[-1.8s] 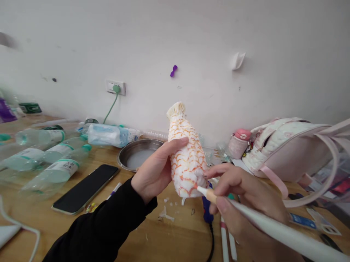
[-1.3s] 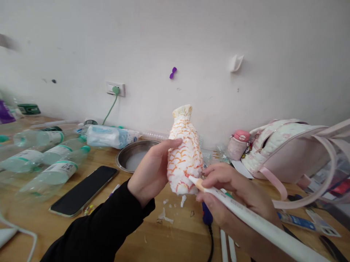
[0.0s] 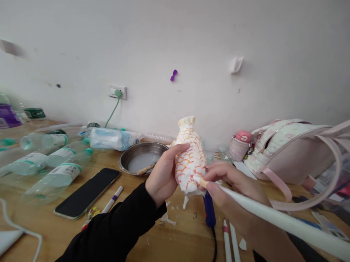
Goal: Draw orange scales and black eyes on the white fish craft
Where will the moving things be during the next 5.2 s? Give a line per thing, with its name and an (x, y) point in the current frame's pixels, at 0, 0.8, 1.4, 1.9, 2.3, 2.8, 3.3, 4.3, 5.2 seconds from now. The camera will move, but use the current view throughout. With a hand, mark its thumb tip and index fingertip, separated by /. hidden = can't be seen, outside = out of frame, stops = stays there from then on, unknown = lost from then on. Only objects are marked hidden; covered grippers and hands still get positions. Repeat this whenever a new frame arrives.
white fish craft with orange scales: (190, 158) (196, 160) (191, 165) (191, 163) (194, 171) (198, 181) (198, 180) (195, 173) (168, 206)
white marker with orange tip: (271, 215) (269, 202) (274, 214) (266, 215) (276, 210) (281, 199) (278, 192) (268, 202) hidden
left hand: (191, 146)/(201, 144) (192, 144)/(203, 137) (195, 147)/(202, 145) (189, 143)/(201, 140) (197, 147)/(207, 149) (200, 154)/(213, 154) (199, 153)/(214, 155) (198, 151)/(206, 152) (172, 186)/(172, 185)
right hand: (208, 185)/(204, 184) (227, 164)/(224, 153) (216, 183)/(227, 202) (214, 182)/(221, 193) (208, 185)/(224, 198) (215, 184)/(232, 199) (217, 182)/(234, 196) (213, 182)/(228, 197) unknown

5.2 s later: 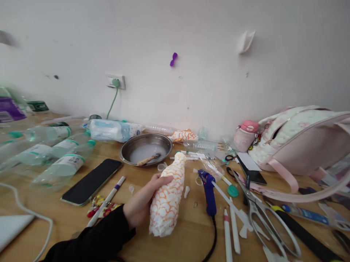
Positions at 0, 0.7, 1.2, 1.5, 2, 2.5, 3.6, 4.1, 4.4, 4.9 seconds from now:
white fish craft with orange scales: (168, 196) (165, 205) (165, 208) (166, 211) (164, 209) (164, 210) (165, 210) (164, 213) stops
white marker with orange tip: hidden hidden hidden hidden (207, 226) (224, 213) (219, 201) (217, 205) (219, 199) (218, 200)
left hand: (172, 177)/(172, 176) (167, 179)/(177, 183) (168, 182)/(178, 186) (170, 186)/(181, 191) (167, 185)/(173, 182) (167, 187)/(173, 188) (167, 184)/(179, 190) (166, 186)/(180, 193) (164, 186)/(179, 191) (167, 187)/(182, 195)

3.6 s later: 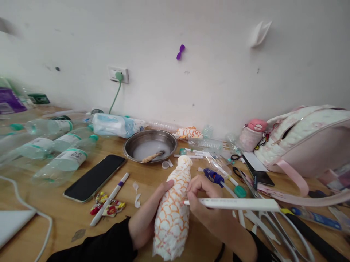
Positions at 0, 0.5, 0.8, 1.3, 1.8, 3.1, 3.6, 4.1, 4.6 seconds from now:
white fish craft with orange scales: (173, 210) (172, 213) (173, 213) (173, 214) (171, 217) (175, 223) stops
white marker with orange tip: (234, 204) (234, 208) (237, 202) (237, 203) (239, 207) (239, 198) (241, 204) (245, 203) (240, 202)
left hand: (175, 182)/(186, 189) (174, 185)/(188, 193) (172, 184)/(187, 190) (174, 185)/(190, 195) (174, 184)/(193, 195) (178, 188)/(194, 195) (177, 189)/(192, 193) (179, 191)/(192, 196) (176, 189)/(188, 195)
right hand: (190, 194)/(196, 202) (187, 201)/(194, 207) (190, 193)/(195, 201) (190, 196)/(196, 204) (192, 199)/(198, 208) (195, 200)/(205, 208) (195, 200)/(203, 209) (195, 194)/(200, 203) (197, 199)/(205, 208)

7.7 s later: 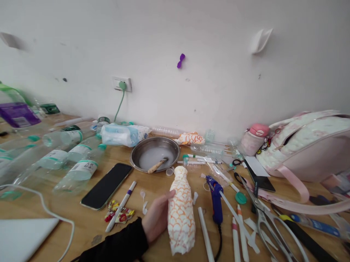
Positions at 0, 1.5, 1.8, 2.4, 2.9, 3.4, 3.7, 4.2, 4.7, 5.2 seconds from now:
white fish craft with orange scales: (181, 212) (177, 211) (177, 208) (176, 209) (176, 210) (179, 211) (182, 217) (187, 218) (197, 209) (188, 212)
left hand: (176, 191)/(187, 190) (171, 198)/(185, 190) (171, 194)/(184, 191) (174, 190)/(187, 195) (176, 195)/(186, 203) (176, 197)/(191, 198) (180, 204)/(192, 207) (183, 206)/(195, 209) (180, 201)/(193, 202) (179, 207)/(192, 203)

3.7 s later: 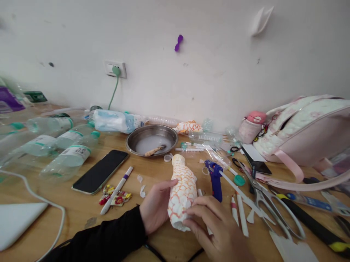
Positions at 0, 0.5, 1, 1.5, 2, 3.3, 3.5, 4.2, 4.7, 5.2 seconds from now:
white fish craft with orange scales: (182, 194) (187, 195) (198, 187) (189, 189) (186, 189) (180, 197) (180, 198) (184, 211) (181, 201) (183, 201)
black acrylic marker: (254, 171) (254, 171) (254, 171) (254, 171) (254, 171) (254, 171) (254, 171) (254, 171) (254, 174) (276, 167)
left hand: (180, 183)/(193, 185) (183, 185)/(195, 187) (180, 180)/(193, 183) (180, 184)/(193, 180) (178, 183)/(191, 181) (179, 182)/(190, 185) (179, 181)/(191, 186) (184, 189)/(196, 192) (182, 185)/(190, 188) (184, 189)/(181, 181)
right hand: (190, 219)/(187, 218) (203, 230)/(196, 229) (229, 207)/(227, 208) (225, 207)/(220, 208) (220, 206)/(216, 212) (252, 230)/(246, 238) (255, 234)/(248, 240) (260, 219)/(243, 213) (257, 175)/(260, 182) (260, 164)/(259, 163)

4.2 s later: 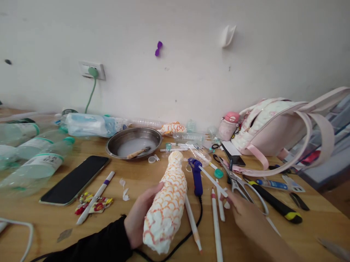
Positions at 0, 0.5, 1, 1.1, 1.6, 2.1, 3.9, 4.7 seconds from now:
white fish craft with orange scales: (167, 204) (165, 196) (167, 196) (166, 196) (166, 195) (165, 194) (169, 193) (170, 184)
black acrylic marker: (230, 165) (231, 165) (248, 157) (250, 156) (242, 159) (236, 157) (205, 231) (196, 215)
left hand: (166, 184)/(178, 186) (165, 181)/(174, 184) (167, 184)/(166, 178) (166, 184)/(166, 179) (166, 184)/(167, 180) (167, 183)/(171, 184) (166, 182)/(176, 180) (162, 178)/(170, 173)
right hand: (234, 202)/(221, 200) (233, 166)/(236, 172) (235, 156)/(234, 156) (239, 152)/(237, 152) (240, 153)/(239, 154) (236, 152)/(236, 156) (201, 243)/(195, 253) (180, 205)/(184, 192)

